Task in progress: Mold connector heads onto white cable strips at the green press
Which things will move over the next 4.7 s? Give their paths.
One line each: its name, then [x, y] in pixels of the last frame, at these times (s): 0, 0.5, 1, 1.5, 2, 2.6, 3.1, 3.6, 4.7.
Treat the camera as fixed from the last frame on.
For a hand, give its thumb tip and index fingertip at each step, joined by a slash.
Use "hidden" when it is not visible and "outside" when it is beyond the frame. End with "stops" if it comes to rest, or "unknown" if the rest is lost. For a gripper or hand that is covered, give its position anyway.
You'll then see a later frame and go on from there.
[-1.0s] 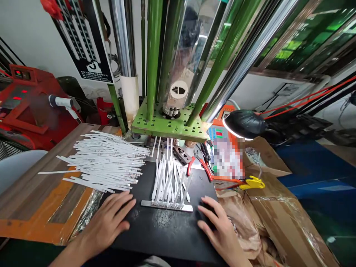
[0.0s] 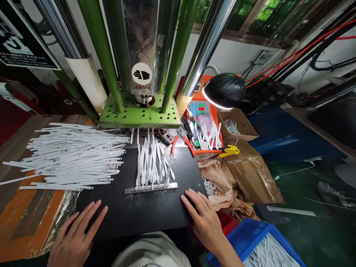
slotted metal jig bar: [151, 188] [151, 188] [147, 202] [150, 201] [147, 202] [136, 210] [136, 210] [136, 210] [147, 205]
white plastic runner scrap: hidden hidden [149, 200] [223, 177] hidden hidden hidden hidden hidden
white cable strip: hidden hidden [135, 217] [138, 228] [148, 228] hidden hidden hidden hidden
white cable strip: hidden hidden [147, 214] [152, 225] [152, 236] hidden hidden hidden hidden
white cable strip: hidden hidden [163, 211] [168, 218] [156, 232] hidden hidden hidden hidden
white cable strip: hidden hidden [171, 206] [177, 218] [160, 221] hidden hidden hidden hidden
white cable strip: hidden hidden hidden hidden hidden hidden hidden [47, 228] [150, 231]
left hand: [86, 229]/[106, 208] [125, 208]/[126, 189] [121, 206]/[126, 214] [125, 207]/[130, 203] [139, 215]/[149, 210] [127, 180]/[127, 179] [97, 181]/[103, 182] [105, 190]/[108, 186] [143, 210]/[144, 212]
right hand: [199, 212]/[181, 196] [176, 201]/[174, 185] [164, 192]/[155, 199] [232, 178]/[230, 173] [162, 211]/[150, 211] [165, 166]/[164, 162] [123, 163]/[119, 163] [120, 165]/[118, 162] [157, 209]/[151, 210]

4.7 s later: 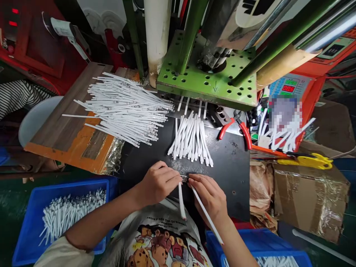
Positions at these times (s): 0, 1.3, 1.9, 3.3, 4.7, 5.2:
slotted metal jig bar: [185, 179] [180, 178] [176, 176] [181, 178] hidden hidden
white cable strip: hidden [201, 102] [201, 102] [209, 102] hidden hidden
white cable strip: hidden [207, 104] [207, 104] [217, 105] hidden hidden
white cable strip: [181, 200] [184, 195] [184, 195] [184, 195] [203, 105] [197, 105]
white cable strip: [206, 214] [200, 205] [200, 205] [200, 205] [215, 108] [205, 107]
white cable strip: hidden hidden [125, 178] [167, 187] [182, 101] [177, 104]
white cable strip: hidden hidden [221, 207] [173, 189] [190, 102] [184, 105]
left hand: [180, 181]/[180, 183] [133, 143]/[135, 144] [161, 164]/[166, 164] [182, 88]/[184, 81] [175, 87]/[182, 80] [176, 88]/[179, 86]
right hand: [192, 186]/[185, 184] [161, 119]/[157, 118] [198, 189]/[195, 188] [224, 85]/[217, 80] [225, 87]/[222, 75] unknown

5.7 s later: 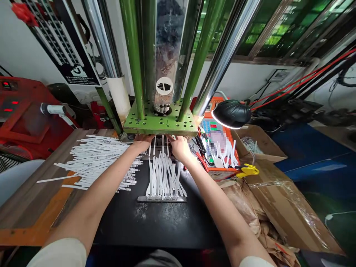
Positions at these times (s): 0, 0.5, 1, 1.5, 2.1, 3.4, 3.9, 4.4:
slotted metal jig bar: [162, 199] [162, 199] [162, 199] [162, 199] [158, 211] [165, 214] stops
white cable strip: hidden hidden hidden hidden [175, 252] [187, 186] hidden hidden
white cable strip: hidden hidden hidden hidden [184, 251] [190, 188] hidden hidden
right hand: [172, 141]/[167, 135] [205, 242]/[196, 221] [215, 238]/[195, 217] [211, 238]/[196, 216] [181, 212]/[176, 206] [180, 200]/[178, 203] [170, 176]/[171, 172] [140, 162]/[139, 162]

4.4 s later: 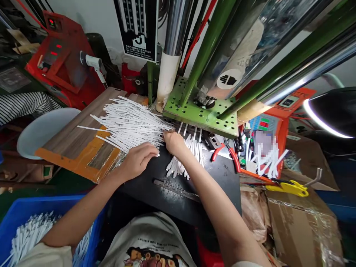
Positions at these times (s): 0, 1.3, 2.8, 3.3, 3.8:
white cable strip: hidden hidden [198, 126] [199, 132] [200, 137]
white cable strip: hidden hidden [203, 129] [206, 134] [209, 139]
white cable strip: hidden hidden [189, 125] [187, 128] [186, 132]
white cable strip: hidden hidden [205, 219] [172, 210] [172, 210]
left hand: [153, 153]/[157, 156] [152, 160]/[153, 161] [167, 189]/[173, 190] [175, 121]/[181, 118] [175, 118]/[181, 114]
right hand: [166, 137]/[164, 137] [182, 166]/[177, 167] [194, 202]/[189, 200] [215, 123]/[212, 120] unknown

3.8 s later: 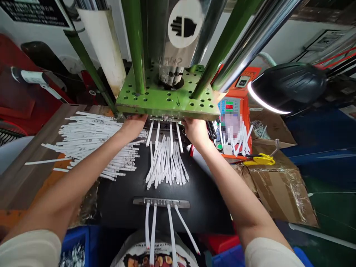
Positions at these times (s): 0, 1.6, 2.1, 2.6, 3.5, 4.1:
slotted metal jig bar: [166, 119] [164, 185] stops

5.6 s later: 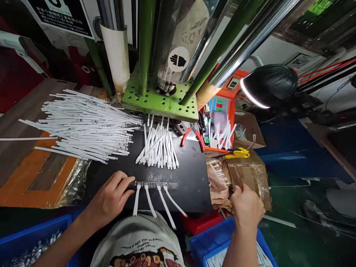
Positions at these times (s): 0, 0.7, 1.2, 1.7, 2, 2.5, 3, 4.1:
slotted metal jig bar: [155, 185] [143, 192] [143, 192] [143, 192] [143, 192] [151, 187] [148, 189] [152, 187]
white cable strip: [166, 207] [187, 155] hidden hidden hidden hidden hidden hidden
white cable strip: [175, 202] [189, 151] hidden hidden hidden hidden hidden hidden
white cable strip: hidden hidden hidden [110, 153] [109, 182] [151, 187] [151, 203] [151, 203]
left hand: [131, 188]/[137, 179] [147, 158]/[142, 167] [129, 160]/[130, 163] [108, 148]/[112, 151] [119, 161]/[125, 156] [144, 190]/[148, 191] [117, 172]/[123, 168] [133, 188]/[139, 186]
right hand: [236, 183]/[235, 181] [183, 159]/[186, 167] [165, 146]/[164, 145] unknown

